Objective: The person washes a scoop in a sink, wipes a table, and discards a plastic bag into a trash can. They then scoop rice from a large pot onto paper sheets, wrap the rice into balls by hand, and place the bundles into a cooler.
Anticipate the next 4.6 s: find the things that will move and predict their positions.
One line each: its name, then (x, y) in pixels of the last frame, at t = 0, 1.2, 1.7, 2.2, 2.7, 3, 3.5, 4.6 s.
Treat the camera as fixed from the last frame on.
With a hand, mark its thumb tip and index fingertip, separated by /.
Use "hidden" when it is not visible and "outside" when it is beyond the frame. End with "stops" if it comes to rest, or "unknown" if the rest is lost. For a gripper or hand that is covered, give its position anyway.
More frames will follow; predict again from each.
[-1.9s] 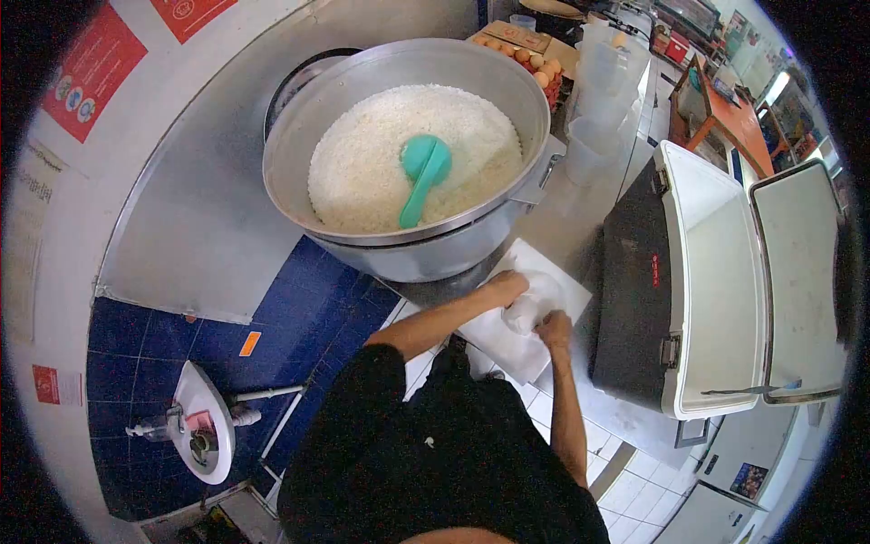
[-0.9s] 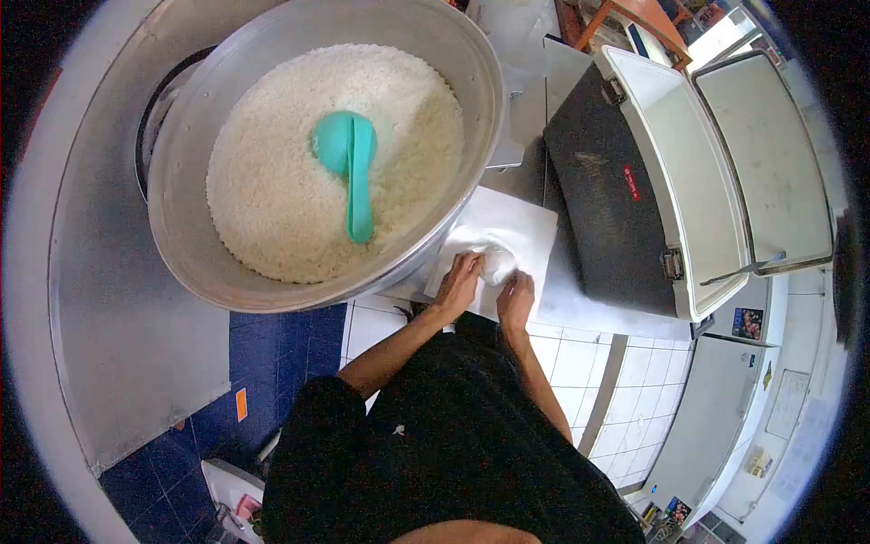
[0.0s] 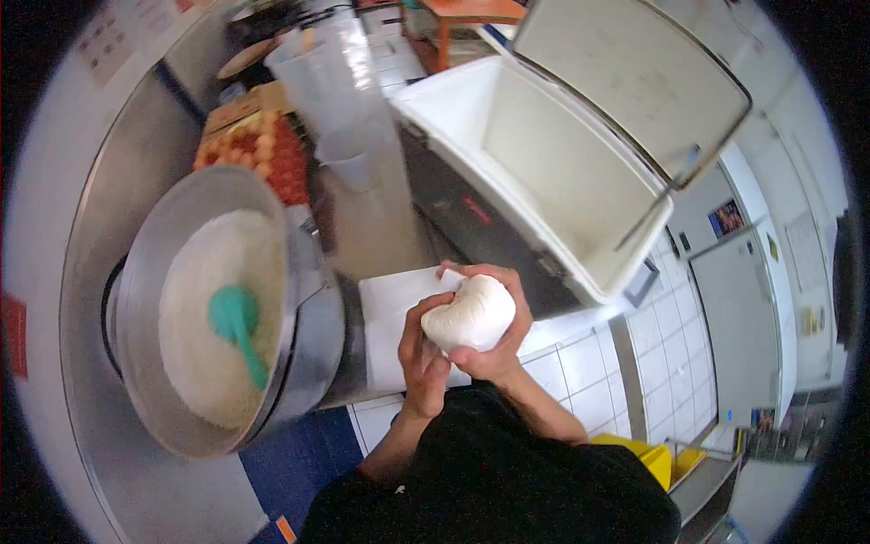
teal plastic rice scoop: (238, 324) (189, 314) (242, 368) (266, 337) (269, 379) (277, 352) (395, 358) (416, 339)
left hand: (450, 349)/(441, 295) (174, 325)/(173, 300) (217, 346)/(225, 348) (233, 322)/(243, 323) (240, 344)/(252, 354) (234, 328)/(250, 327) (375, 352)/(402, 354) (430, 350)/(421, 332)
right hand: (452, 348)/(471, 266) (506, 167)/(500, 162) (434, 315)/(434, 316) (444, 363)/(448, 365) (455, 382)/(446, 367) (459, 373)/(448, 364) (457, 378)/(448, 367) (463, 376)/(455, 364)

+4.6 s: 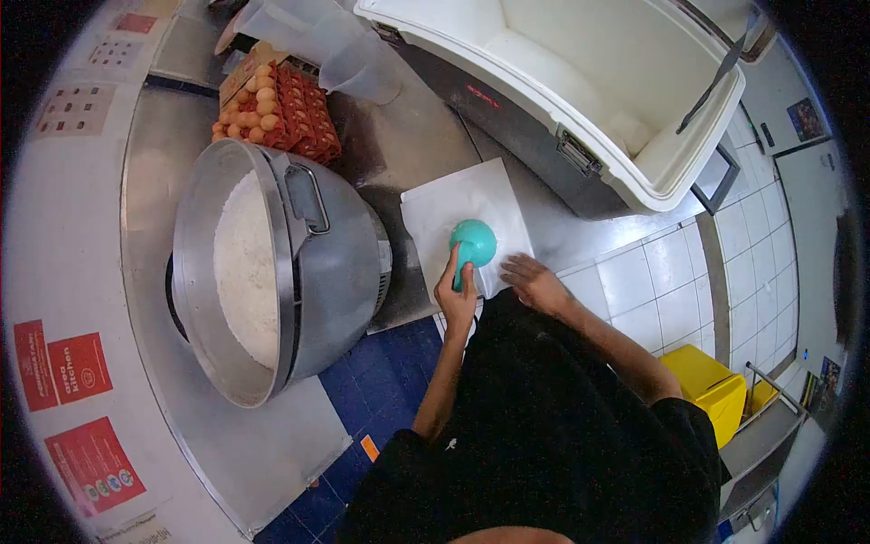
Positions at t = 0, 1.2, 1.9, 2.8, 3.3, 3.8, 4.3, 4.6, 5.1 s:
teal plastic rice scoop: (470, 248) (270, 306) stops
white paper rice wrap: (462, 220) (464, 238) (473, 239) (479, 252) (476, 246) (476, 233) (475, 244) (471, 235) (459, 214)
left hand: (471, 264)/(459, 244) (457, 293)/(444, 275) (419, 239)/(408, 228) (439, 274)/(442, 271) (444, 276)/(442, 265) (447, 248)/(433, 227) (458, 266)/(446, 253) (456, 263)/(433, 243) (406, 251)/(404, 214)
right hand: (516, 288)/(506, 275) (507, 263)/(504, 259) (473, 205)/(472, 196) (501, 249)/(489, 248) (498, 257)/(487, 245) (491, 232)/(484, 205) (486, 250)/(483, 240) (472, 241)/(479, 225) (428, 251)/(449, 194)

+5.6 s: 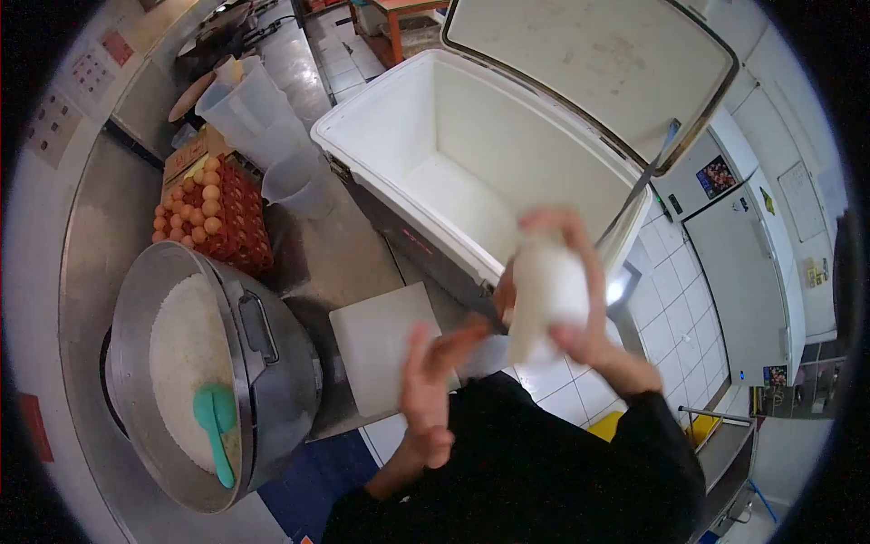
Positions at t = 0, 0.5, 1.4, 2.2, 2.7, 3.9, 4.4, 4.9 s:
teal plastic rice scoop: (215, 419) (220, 415) (206, 422) (264, 413) (239, 416) (396, 353) stops
left hand: (441, 439)/(411, 337) (196, 404)/(185, 395) (174, 425)/(183, 420) (221, 411)/(230, 404) (213, 431)/(242, 425) (408, 365)/(384, 347) (396, 368)/(382, 353) (400, 369)/(386, 356)
right hand: (536, 318)/(521, 224) (482, 224)/(486, 206) (442, 308)/(432, 299) (401, 364)/(402, 365) (433, 396)/(424, 384) (452, 398)/(436, 386) stops

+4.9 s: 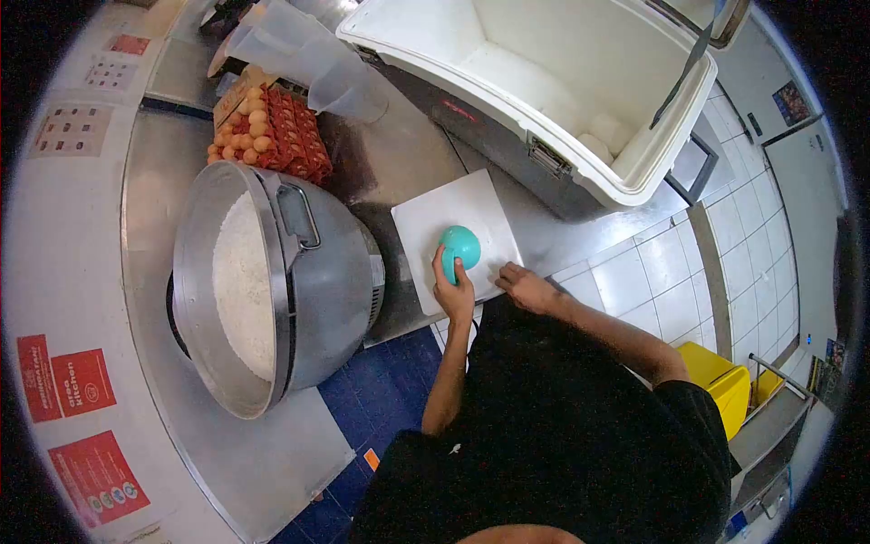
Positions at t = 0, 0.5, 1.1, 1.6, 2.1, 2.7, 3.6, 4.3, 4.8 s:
teal plastic rice scoop: (458, 252) (386, 266) (278, 285) stops
white paper rice wrap: (455, 234) (455, 234) (458, 244) (468, 249) (466, 252) (466, 241) (478, 250) (476, 233) (471, 242)
left hand: (457, 257)/(442, 243) (394, 284)/(357, 275) (445, 295)/(436, 283) (422, 252)/(419, 253) (445, 255)/(445, 259) (463, 244)/(432, 215) (430, 275)/(433, 267) (433, 241)/(418, 219) (444, 274)/(433, 257)
right hand: (511, 291)/(499, 280) (506, 289)/(495, 277) (509, 272)/(500, 265) (478, 235)/(479, 227) (474, 259)/(477, 267) (485, 220)/(482, 198) (496, 254)/(485, 252) (478, 238)/(478, 216) (470, 261)/(466, 247)

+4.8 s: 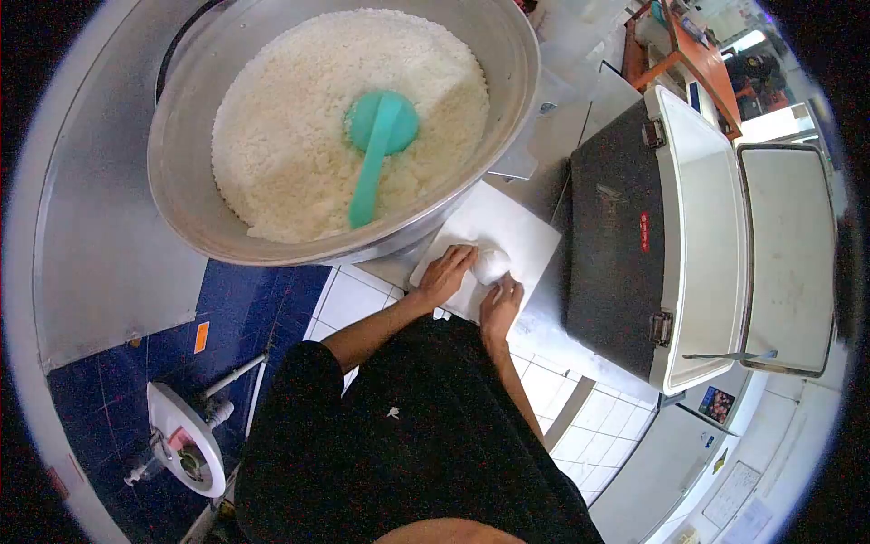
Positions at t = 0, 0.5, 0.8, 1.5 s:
white paper rice wrap: (491, 265) (512, 246) (598, 261) (701, 242)
left hand: (465, 272)/(474, 252) (505, 236)/(505, 231) (583, 271)/(580, 235) (640, 289)/(620, 206)
right hand: (496, 288)/(504, 276) (530, 253)/(524, 248) (596, 276)/(618, 254) (701, 231)/(697, 224)

